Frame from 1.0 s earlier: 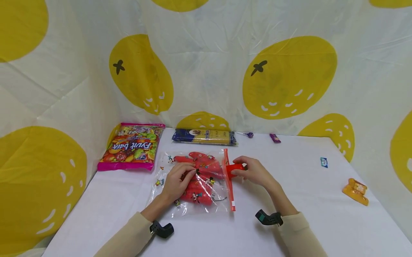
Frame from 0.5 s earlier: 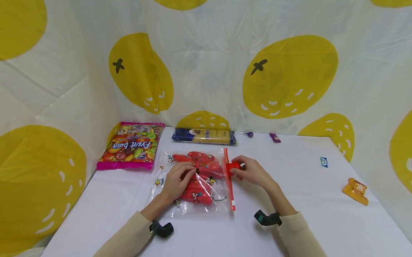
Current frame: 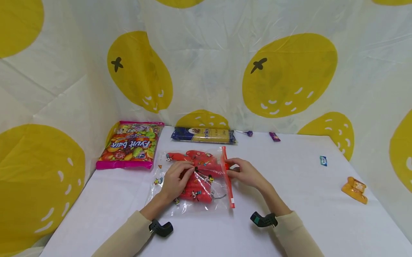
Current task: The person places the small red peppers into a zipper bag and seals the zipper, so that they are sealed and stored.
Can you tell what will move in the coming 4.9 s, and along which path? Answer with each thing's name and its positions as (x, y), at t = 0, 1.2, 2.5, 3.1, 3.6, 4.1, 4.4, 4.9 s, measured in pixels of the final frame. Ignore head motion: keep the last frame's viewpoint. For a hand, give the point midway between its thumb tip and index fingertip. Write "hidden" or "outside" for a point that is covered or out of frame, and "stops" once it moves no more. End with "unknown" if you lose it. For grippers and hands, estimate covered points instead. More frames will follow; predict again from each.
clear zipper bag with red seal: (194, 181) (194, 181) (195, 185) (194, 184) (194, 184) (205, 174) (217, 168) (225, 156)
small red pepper: (218, 166) (209, 164) (209, 164) (209, 164) (209, 164) hidden hidden hidden
left hand: (198, 169) (198, 170) (204, 172) (228, 220) (227, 219) (221, 196) (203, 167) (178, 127)
right hand: (228, 168) (224, 171) (236, 159) (236, 159) (238, 159) (248, 152) (262, 143) (280, 128)

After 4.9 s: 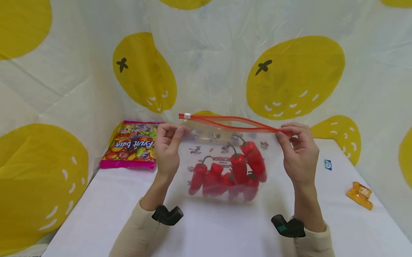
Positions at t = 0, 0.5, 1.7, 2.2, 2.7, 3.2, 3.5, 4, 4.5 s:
clear zipper bag with red seal: (229, 158) (228, 159) (230, 163) (231, 164) (223, 168) (211, 163) (216, 162) (227, 153) (223, 189)
left hand: (183, 129) (190, 127) (193, 137) (193, 140) (184, 136) (167, 127) (175, 125) (187, 137) (182, 211)
right hand: (285, 131) (282, 131) (197, 134) (197, 138) (215, 142) (268, 141) (275, 134) (285, 142) (272, 221)

